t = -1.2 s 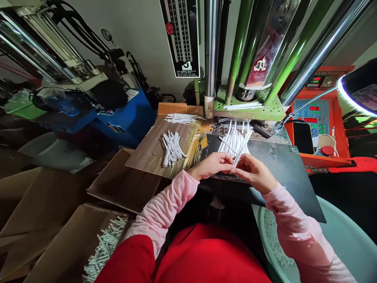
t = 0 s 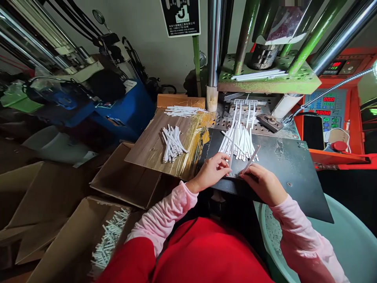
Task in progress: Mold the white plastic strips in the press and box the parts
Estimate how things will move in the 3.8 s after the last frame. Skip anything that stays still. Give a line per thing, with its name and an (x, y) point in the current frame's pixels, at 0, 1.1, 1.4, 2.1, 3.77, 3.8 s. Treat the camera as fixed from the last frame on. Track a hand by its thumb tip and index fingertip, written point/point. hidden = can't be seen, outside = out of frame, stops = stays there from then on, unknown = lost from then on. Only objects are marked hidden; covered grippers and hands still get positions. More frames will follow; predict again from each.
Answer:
slotted metal mold bar: (234, 176) (234, 176) (234, 176) (234, 176) (236, 168) (236, 167)
white plastic strip: (232, 151) (237, 155) (230, 154) (230, 154) (227, 158) (227, 157)
white plastic strip: hidden (253, 150) (273, 154) (257, 154) (256, 161) (256, 159)
white plastic strip: hidden hidden (224, 143) (222, 146) (223, 158) (223, 156)
left hand: (231, 171)/(230, 163) (232, 174)/(232, 172) (222, 157)/(226, 156) (220, 159)/(219, 157) (216, 171)/(219, 169) (216, 170)/(218, 168)
right hand: (241, 174)/(242, 178) (263, 169)/(261, 166) (259, 176)/(259, 177) (250, 176)/(249, 178) unknown

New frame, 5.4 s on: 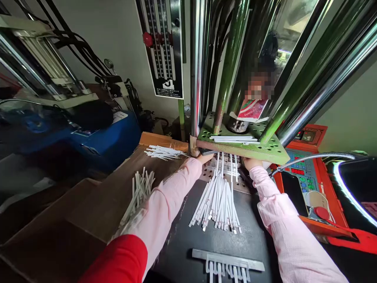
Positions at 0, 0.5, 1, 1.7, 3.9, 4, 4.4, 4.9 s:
set of molded white strips: (228, 272) (228, 272) (228, 272) (228, 272) (228, 272) (228, 272) (228, 272) outside
right hand: (241, 153)/(240, 151) (242, 159)/(237, 157) (236, 164)/(227, 156) (243, 164)/(232, 156) outside/(276, 261) outside/(277, 264) outside outside/(257, 261)

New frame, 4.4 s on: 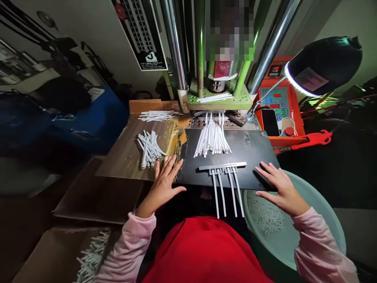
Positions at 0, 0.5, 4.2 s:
slotted metal mold bar: (223, 166) (223, 166) (211, 175)
left hand: (182, 182)/(183, 160) (206, 171)/(206, 167) (204, 172)/(204, 174)
right hand: (257, 188)/(256, 168) (244, 174)/(239, 160) unknown

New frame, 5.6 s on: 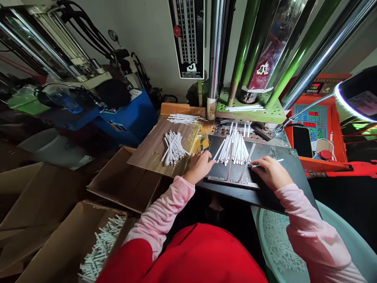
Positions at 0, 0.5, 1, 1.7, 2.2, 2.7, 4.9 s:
slotted metal mold bar: (233, 182) (233, 182) (233, 182) (233, 182) (236, 181) (237, 174) hidden
white plastic strip: (268, 163) (276, 164) (285, 165) (253, 162) (246, 165) (250, 163) hidden
white plastic strip: (219, 150) (209, 151) (223, 155) (226, 158) (220, 157) (222, 153) hidden
left hand: (213, 161)/(212, 159) (203, 162)/(204, 163) (222, 176)/(222, 178) (221, 178)/(221, 179) (219, 186)/(220, 181) (219, 176)/(217, 175) unknown

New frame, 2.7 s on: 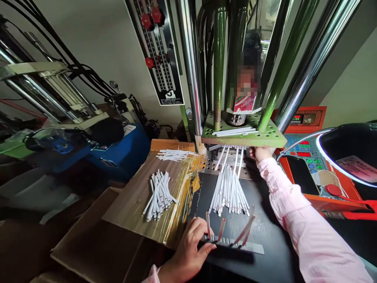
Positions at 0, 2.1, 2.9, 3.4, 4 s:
slotted metal mold bar: (234, 244) hidden (233, 149) (232, 148) hidden
right hand: (247, 138)/(245, 140) (245, 149)/(239, 144) (244, 155)/(234, 151) (241, 155)/(232, 148) (311, 257)/(298, 226)

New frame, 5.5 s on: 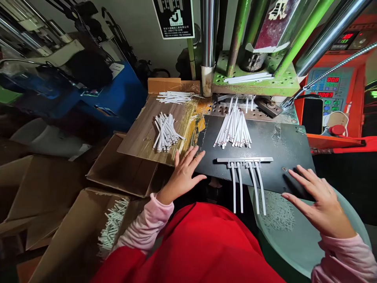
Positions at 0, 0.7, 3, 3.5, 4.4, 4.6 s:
slotted metal mold bar: (245, 160) (234, 160) (226, 164) stops
smartphone: (312, 116) (312, 116) hidden hidden (315, 144) (259, 146)
set of molded white strips: (248, 187) (236, 147) hidden hidden hidden hidden
left hand: (203, 172)/(205, 152) (241, 166)/(242, 156) (158, 121)/(160, 119) (157, 122)/(159, 120) (215, 128)/(220, 131) (232, 131)/(237, 134)
right hand: (283, 191)/(286, 171) (235, 167)/(233, 165) unknown

